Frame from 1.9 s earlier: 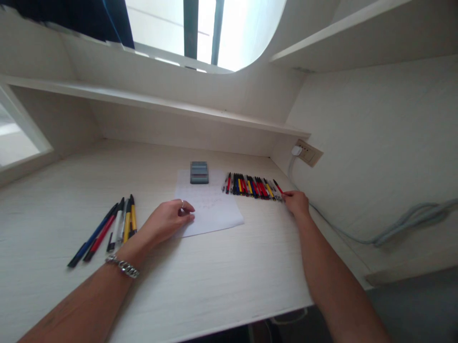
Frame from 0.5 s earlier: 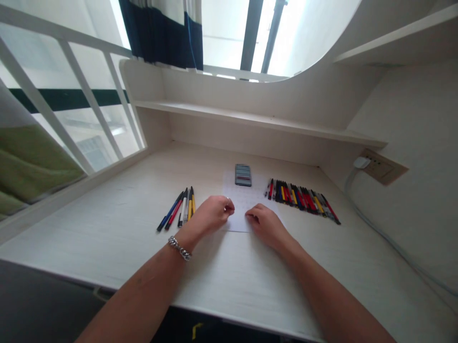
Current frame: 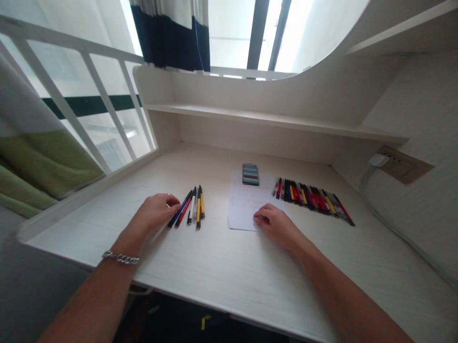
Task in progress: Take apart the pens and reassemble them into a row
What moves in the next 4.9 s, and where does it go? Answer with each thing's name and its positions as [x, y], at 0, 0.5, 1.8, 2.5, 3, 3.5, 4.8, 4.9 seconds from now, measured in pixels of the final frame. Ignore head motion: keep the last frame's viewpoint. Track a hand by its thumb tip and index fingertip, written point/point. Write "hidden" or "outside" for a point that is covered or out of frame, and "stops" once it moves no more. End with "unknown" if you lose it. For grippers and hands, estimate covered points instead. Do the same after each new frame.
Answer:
blue pen barrel: [179, 211] [175, 202] [246, 208] stops
black pen grip and tip: [189, 195] [187, 194] [262, 209] stops
left hand: [180, 205]/[180, 206] [172, 207]/[172, 207] [242, 212]/[243, 203] [253, 211]/[251, 211] [256, 211]/[255, 210] [254, 211]/[252, 217] [254, 212]/[252, 216] [254, 214]/[254, 214]
right hand: [258, 218]/[253, 219] [258, 218]/[254, 220] [272, 207]/[267, 206] [262, 210]/[260, 210] [263, 206]/[263, 218] [264, 209]/[259, 210] [262, 212]/[258, 209] [263, 210]/[260, 213]

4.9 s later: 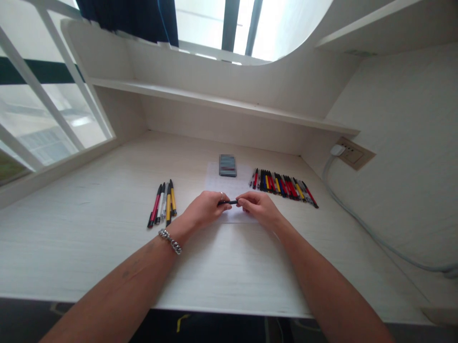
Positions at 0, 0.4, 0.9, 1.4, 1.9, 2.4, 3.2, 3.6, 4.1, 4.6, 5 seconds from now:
blue pen barrel: [225, 202] [224, 201] [224, 202] [224, 201] [222, 200] [219, 200] [217, 197] [215, 197] [213, 196] [214, 197] [216, 200]
black pen grip and tip: [238, 202] [240, 200] [240, 201] [240, 200] [239, 198] [242, 196] [244, 196] [243, 194] [234, 182] stops
left hand: [231, 206]/[231, 206] [230, 205]/[230, 207] [230, 204]/[231, 205] [230, 204]/[231, 205] [229, 203]/[230, 202] [226, 200]/[228, 203] [223, 197]/[224, 198] [223, 195]/[222, 197] [219, 195]/[220, 196] [219, 197]/[221, 198] [223, 201]/[225, 202]
right hand: [239, 202]/[236, 204] [241, 203]/[238, 201] [239, 204]/[238, 201] [240, 203]/[239, 197] [243, 199]/[241, 197] [245, 196]/[245, 194] [249, 196]/[246, 192] [247, 194]/[243, 192] [237, 182]/[234, 179] [238, 183]/[232, 181] [238, 199]/[233, 198]

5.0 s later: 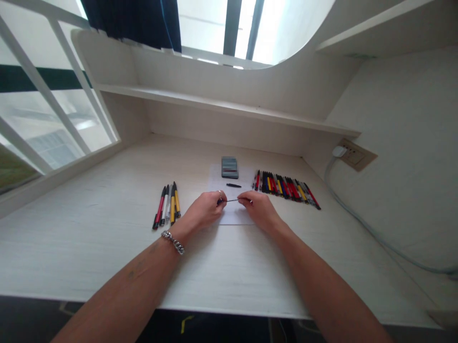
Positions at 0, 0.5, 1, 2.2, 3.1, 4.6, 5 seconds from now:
blue pen barrel: [219, 202] [217, 200] [218, 201] [217, 200] [228, 204] [227, 202] [225, 197]
left hand: [226, 202]/[228, 204] [222, 200]/[224, 201] [224, 202]/[226, 203] [224, 203]/[226, 200] [230, 207]/[233, 206] [228, 203]/[233, 200] [231, 200]/[234, 188]
right hand: [241, 201]/[236, 200] [248, 191]/[244, 190] [243, 190]/[239, 189] [247, 193]/[244, 190] [230, 202]/[227, 204] [230, 199]/[229, 201] [232, 199]/[230, 201]

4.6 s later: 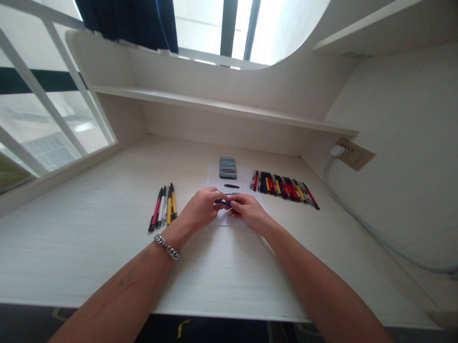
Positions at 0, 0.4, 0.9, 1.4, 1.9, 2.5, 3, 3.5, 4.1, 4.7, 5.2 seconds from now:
left hand: [224, 204]/[230, 201] [228, 201]/[230, 189] [226, 199]/[227, 195] [225, 201]/[225, 199] [227, 203]/[228, 207] stops
right hand: [227, 200]/[226, 201] [229, 200]/[227, 202] [236, 198]/[235, 196] [242, 196]/[239, 194] [239, 200]/[235, 203] [240, 199]/[240, 206] [241, 197]/[237, 199] [242, 195]/[238, 199] [240, 198]/[237, 201] [241, 200]/[238, 205] [241, 200]/[240, 207]

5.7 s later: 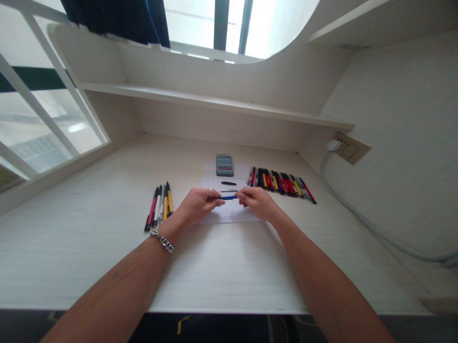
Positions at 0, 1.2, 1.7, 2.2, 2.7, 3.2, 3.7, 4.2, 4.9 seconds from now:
blue pen barrel: [227, 197] [227, 197] [227, 198] [228, 200] [230, 201] [231, 201] [230, 196] [221, 185] [226, 191]
left hand: [223, 201]/[222, 203] [224, 203]/[224, 197] [224, 203]/[224, 197] [221, 200]/[222, 202] [217, 201]/[218, 196] [210, 191]/[211, 189] [227, 202]/[226, 195] [222, 193]/[223, 190] [221, 198]/[226, 196]
right hand: [238, 195]/[238, 201] [237, 196]/[237, 204] [237, 198]/[234, 201] [238, 200]/[235, 200] [244, 196]/[242, 194] [246, 202]/[244, 198] [239, 192]/[236, 190] [238, 195]/[236, 193] [242, 185]/[240, 184]

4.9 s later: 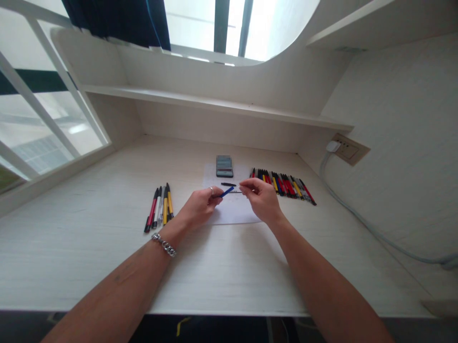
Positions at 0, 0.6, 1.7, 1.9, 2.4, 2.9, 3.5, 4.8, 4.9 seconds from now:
blue pen barrel: [225, 192] [226, 196] [214, 186] [214, 188] [213, 191] [220, 199] [220, 198] [212, 190] [211, 185]
thin ink refill: [235, 192] hidden [235, 191] [236, 181] [234, 187] [232, 196] [232, 197] hidden hidden
left hand: [221, 199]/[226, 198] [220, 202]/[228, 200] [216, 192]/[220, 184] [215, 192]/[219, 186] [214, 195]/[219, 189] [218, 203]/[226, 198] [219, 203]/[226, 198] [218, 193]/[218, 190] [218, 189]/[216, 185]
right hand: [242, 187]/[240, 186] [234, 194]/[232, 192] [245, 193]/[243, 195] [248, 186]/[244, 185] [248, 188]/[243, 188] [239, 193]/[233, 193] [238, 196]/[233, 194] [235, 193]/[235, 185] [238, 189]/[236, 186]

